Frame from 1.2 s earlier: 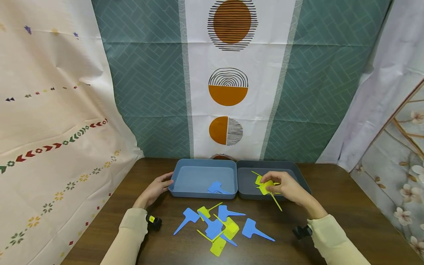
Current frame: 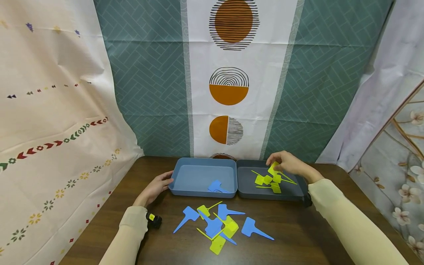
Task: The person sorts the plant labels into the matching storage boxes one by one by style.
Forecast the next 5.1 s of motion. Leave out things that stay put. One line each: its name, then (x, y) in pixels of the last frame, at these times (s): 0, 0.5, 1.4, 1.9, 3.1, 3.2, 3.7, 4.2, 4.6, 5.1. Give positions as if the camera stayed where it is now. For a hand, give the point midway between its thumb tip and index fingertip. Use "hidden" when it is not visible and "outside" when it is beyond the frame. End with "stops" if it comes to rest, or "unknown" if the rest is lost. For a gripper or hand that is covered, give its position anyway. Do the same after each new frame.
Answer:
yellow-green plant label: (274, 169) (273, 167) (268, 179) stops
right hand: (269, 167) (269, 166) (265, 166) (264, 165) (258, 189) (256, 192) (247, 215) (244, 226) stops

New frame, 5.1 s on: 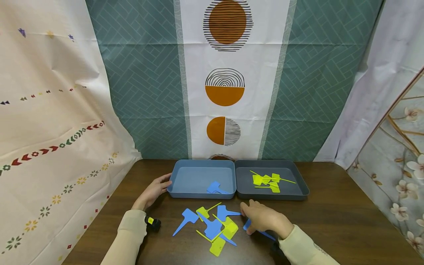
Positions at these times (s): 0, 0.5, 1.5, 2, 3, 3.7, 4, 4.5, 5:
blue plant label: (248, 225) (248, 222) (250, 207) (246, 199) (241, 183) (233, 177) (230, 176) (225, 177) (221, 177)
right hand: (244, 227) (245, 221) (242, 203) (240, 195) (236, 177) (228, 171) (225, 170) (221, 170) (216, 171)

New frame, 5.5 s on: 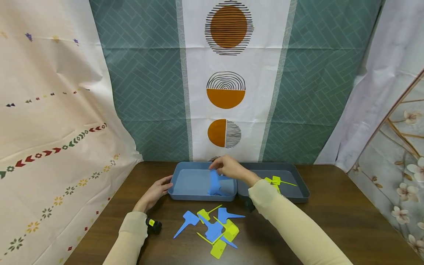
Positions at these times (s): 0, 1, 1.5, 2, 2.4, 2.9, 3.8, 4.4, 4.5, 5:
blue plant label: (216, 178) (218, 189) stops
right hand: (212, 171) (221, 177) (220, 185) (219, 184) (224, 190) (220, 189) (227, 190) (230, 213) (231, 215) (230, 219)

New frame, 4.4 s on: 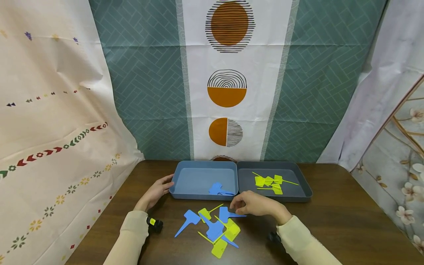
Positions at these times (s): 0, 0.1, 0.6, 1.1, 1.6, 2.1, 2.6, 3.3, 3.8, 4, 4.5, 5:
blue plant label: (225, 214) (225, 214) (226, 214) (226, 214) (227, 211) (229, 194) (229, 180) (218, 171) (211, 170) (209, 171) (208, 189) (208, 189)
right hand: (231, 213) (232, 214) (231, 218) (232, 217) (232, 213) (235, 199) (235, 184) (223, 172) (216, 171) stops

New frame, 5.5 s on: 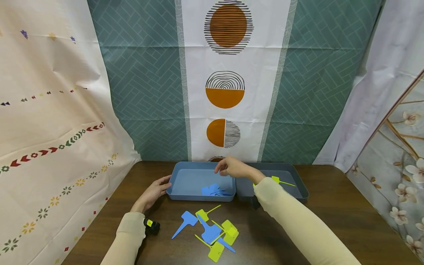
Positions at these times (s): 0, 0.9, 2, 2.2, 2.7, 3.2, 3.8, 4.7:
yellow-green plant label: (229, 237) (229, 237) (229, 234) (228, 228) (229, 227) (231, 225) (235, 215) (254, 186)
right hand: (216, 175) (224, 209) (229, 229) (230, 227) (230, 222) (232, 224) (234, 213) (252, 180)

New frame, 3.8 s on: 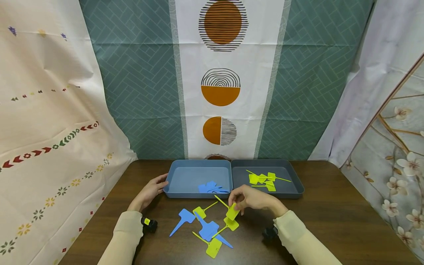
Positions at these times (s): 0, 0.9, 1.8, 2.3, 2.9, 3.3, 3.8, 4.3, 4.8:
yellow-green plant label: (232, 211) (251, 182) (264, 172) (264, 187) stops
right hand: (231, 209) (248, 177) (260, 166) (263, 165) (261, 165) (257, 171) (245, 185) (231, 207) (227, 220)

